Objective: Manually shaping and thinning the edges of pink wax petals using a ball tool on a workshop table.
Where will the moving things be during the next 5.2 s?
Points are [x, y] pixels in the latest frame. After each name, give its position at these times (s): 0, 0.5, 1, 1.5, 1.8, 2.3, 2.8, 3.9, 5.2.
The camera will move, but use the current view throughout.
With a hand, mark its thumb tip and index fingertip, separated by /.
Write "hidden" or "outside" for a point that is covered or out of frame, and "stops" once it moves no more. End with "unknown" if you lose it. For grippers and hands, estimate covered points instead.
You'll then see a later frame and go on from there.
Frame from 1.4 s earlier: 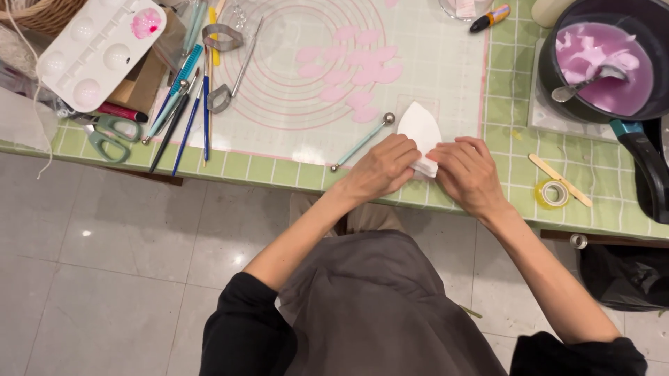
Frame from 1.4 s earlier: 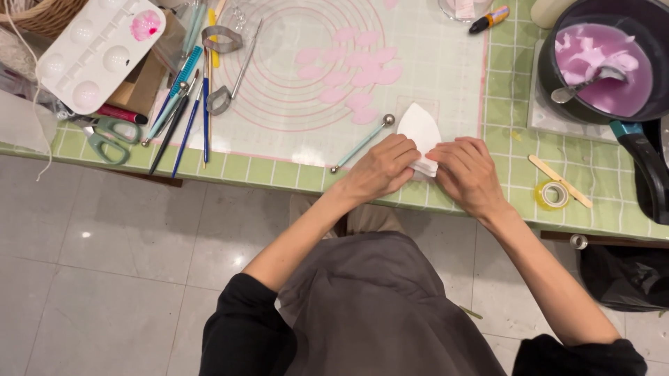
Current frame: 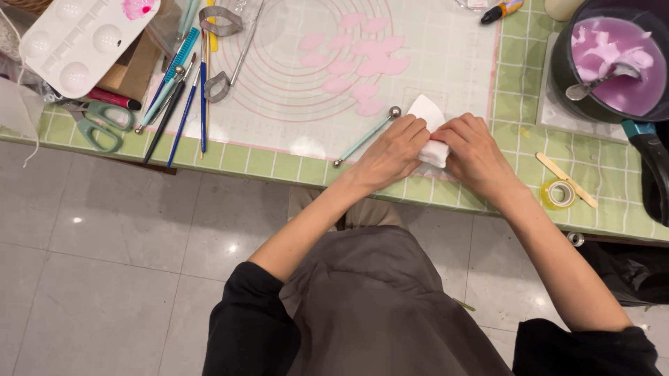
white leaf-shaped veiner mold half: [429, 127] [430, 128] [428, 125] [429, 129] [429, 127] [433, 125] [453, 145] [471, 106] [462, 104]
white leaf-shaped veiner mold half: [434, 159] [435, 157] [434, 154] [434, 161] [438, 159] [437, 157] hidden [461, 156] [453, 164]
left hand: [415, 159]/[425, 140] [414, 152]/[426, 137] [412, 145]/[424, 140] [423, 162]/[429, 143] [422, 156]/[437, 145] [430, 166]/[434, 149] [448, 180]/[450, 167] [465, 133]/[464, 125] [451, 152]/[446, 147]
right hand: [450, 156]/[434, 135] [449, 151]/[434, 134] [447, 155]/[434, 136] [456, 156]/[443, 142] [449, 159]/[444, 143] [448, 160]/[444, 144] [474, 182]/[463, 167] [463, 177]/[458, 173] [468, 191]/[461, 177]

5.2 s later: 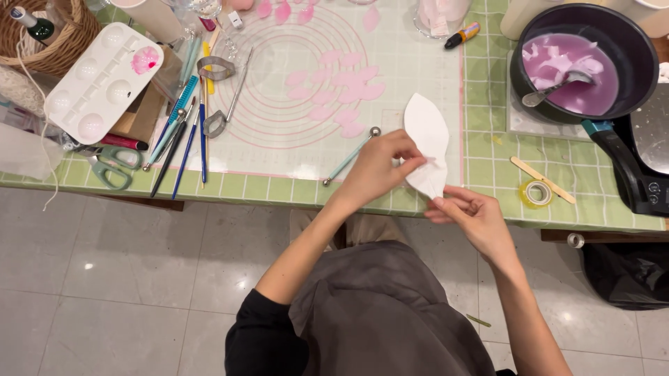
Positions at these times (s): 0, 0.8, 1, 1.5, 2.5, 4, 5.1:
pink wax petal: [430, 162] [450, 161] [444, 154] [439, 156] stops
teal ball tool with metal ends: [350, 158] [350, 158] [354, 153] [389, 161] [410, 161] stops
left hand: [422, 162]/[417, 159] [385, 176]/[390, 159] [352, 165]/[341, 153] [374, 166]/[367, 164] [393, 164]/[394, 166] [404, 167]/[392, 173] [400, 163]/[390, 173]
right hand: [443, 197]/[437, 186] [487, 129]/[431, 112] [455, 128]/[438, 102] [479, 122]/[421, 110] [488, 125]/[428, 109] [488, 129]/[430, 116] [453, 130]/[438, 115]

